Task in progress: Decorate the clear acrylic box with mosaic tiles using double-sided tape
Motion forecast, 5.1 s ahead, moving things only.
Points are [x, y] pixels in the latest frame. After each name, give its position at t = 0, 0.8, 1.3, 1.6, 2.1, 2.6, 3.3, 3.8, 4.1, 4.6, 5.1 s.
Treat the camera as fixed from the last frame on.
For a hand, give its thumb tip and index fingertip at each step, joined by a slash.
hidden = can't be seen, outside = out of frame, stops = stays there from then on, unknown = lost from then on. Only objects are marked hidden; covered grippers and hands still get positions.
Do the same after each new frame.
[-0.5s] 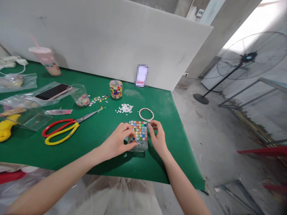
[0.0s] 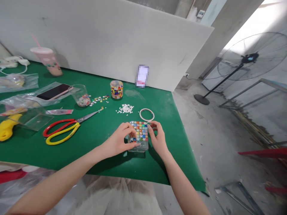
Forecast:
left hand: [137, 143]/[135, 139] [140, 142]/[141, 115] [140, 142]/[138, 115] [141, 144]/[137, 115] [141, 145]/[138, 118] [139, 139]/[135, 122] [140, 146]/[132, 125] [140, 147]/[134, 126] [141, 149]/[133, 126] [138, 145]/[133, 127] [138, 146]/[129, 125]
right hand: [149, 127]/[148, 123] [148, 125]/[143, 120] [147, 124]/[144, 121] [147, 123]/[144, 121] [148, 125]/[144, 125] [147, 125]/[144, 125] [149, 129]/[146, 126] stops

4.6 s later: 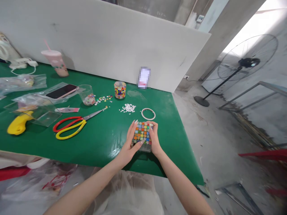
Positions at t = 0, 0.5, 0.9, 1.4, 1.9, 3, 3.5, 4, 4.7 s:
clear acrylic box with mosaic tiles: [143, 136] [142, 136] [141, 136] [136, 130] stops
white double-sided tape roll: [148, 114] [148, 114] [148, 114] [148, 114] [148, 114] [150, 116] [174, 104] [156, 104] [166, 92]
left hand: [141, 140]/[137, 123] [141, 140]/[132, 122] [122, 119]/[124, 118] [109, 101]/[105, 99] [109, 103]/[107, 100] [132, 101]/[135, 103] [152, 107]/[158, 100] [139, 87]/[143, 85] [145, 106]/[137, 109]
right hand: [150, 128]/[148, 125] [149, 127]/[148, 125] [149, 124]/[148, 125] [152, 118]/[153, 115] [156, 117]/[159, 114] [144, 119]/[145, 115] [180, 93]/[176, 102] [161, 100]/[159, 104] [171, 88]/[169, 94]

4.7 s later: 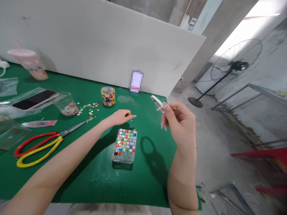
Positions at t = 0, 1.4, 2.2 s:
white double-sided tape roll: [159, 105] [191, 113] [149, 114]
right hand: [164, 105]/[161, 111] [204, 109]/[194, 117] [159, 116]/[155, 122]

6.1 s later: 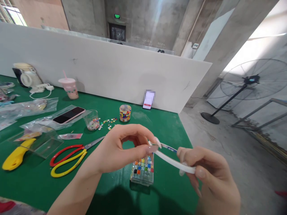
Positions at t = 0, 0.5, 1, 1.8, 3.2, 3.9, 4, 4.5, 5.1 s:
white double-sided tape roll: [173, 158] [163, 142] [173, 182] [156, 140] hidden [163, 141] stops
small green mosaic tile: [154, 148] [143, 125] hidden hidden [175, 147] [178, 159] [177, 159] hidden hidden
left hand: [154, 148]/[156, 147] [145, 120]/[145, 109] [115, 102]/[114, 96] [143, 120]/[152, 116] [164, 137]/[161, 141] [174, 162]/[174, 173] [174, 161]/[178, 171] [172, 156]/[182, 167] [188, 166]/[173, 179]
right hand: [197, 168]/[186, 171] [174, 154]/[171, 159] [180, 180]/[183, 190] [153, 137]/[152, 138] [176, 147]/[171, 144] [174, 157]/[178, 158] [174, 157]/[176, 159] [172, 162]/[177, 158] [183, 174]/[181, 171]

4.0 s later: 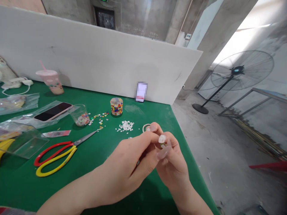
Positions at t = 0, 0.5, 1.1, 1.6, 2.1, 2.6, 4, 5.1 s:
small green mosaic tile: [163, 146] hidden hidden [175, 158] [172, 156] [167, 154] [165, 146] [164, 144]
left hand: [161, 148]/[165, 158] [158, 143]/[168, 153] [171, 151]/[158, 165] [180, 169]/[170, 194] [170, 159]/[172, 187] [165, 157]/[166, 181] [155, 164]/[157, 174] [158, 154]/[153, 170]
right hand: [160, 144]/[161, 146] [159, 149]/[161, 144] [168, 159]/[164, 157] [177, 156]/[172, 152] [167, 154]/[168, 153] [168, 153]/[166, 151] [166, 143]/[164, 149] [167, 139]/[158, 140]

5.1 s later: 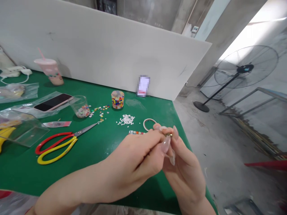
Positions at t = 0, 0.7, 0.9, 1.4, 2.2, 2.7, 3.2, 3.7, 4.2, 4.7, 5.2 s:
small green mosaic tile: [169, 136] [170, 134] [166, 132] [164, 132] [161, 129] [159, 127] [161, 130] [165, 131] [139, 137] [132, 155] [132, 154]
left hand: [161, 145]/[156, 162] [156, 141]/[158, 155] [152, 141]/[160, 146] [149, 141]/[159, 141] [148, 139]/[158, 137] [151, 135]/[157, 140] [150, 138]/[160, 135] [149, 137]/[157, 137] [124, 113]/[124, 114] [125, 117]/[125, 119] [128, 118]/[127, 119]
right hand: [173, 130]/[163, 131] [170, 130]/[167, 135] [168, 130]/[164, 131] [165, 131]/[164, 130] [161, 129]/[160, 130] [158, 130]/[158, 127] [160, 130]/[158, 133] [166, 127]/[159, 131] [141, 140]/[138, 139] [136, 156]/[133, 153] [133, 166]/[133, 153]

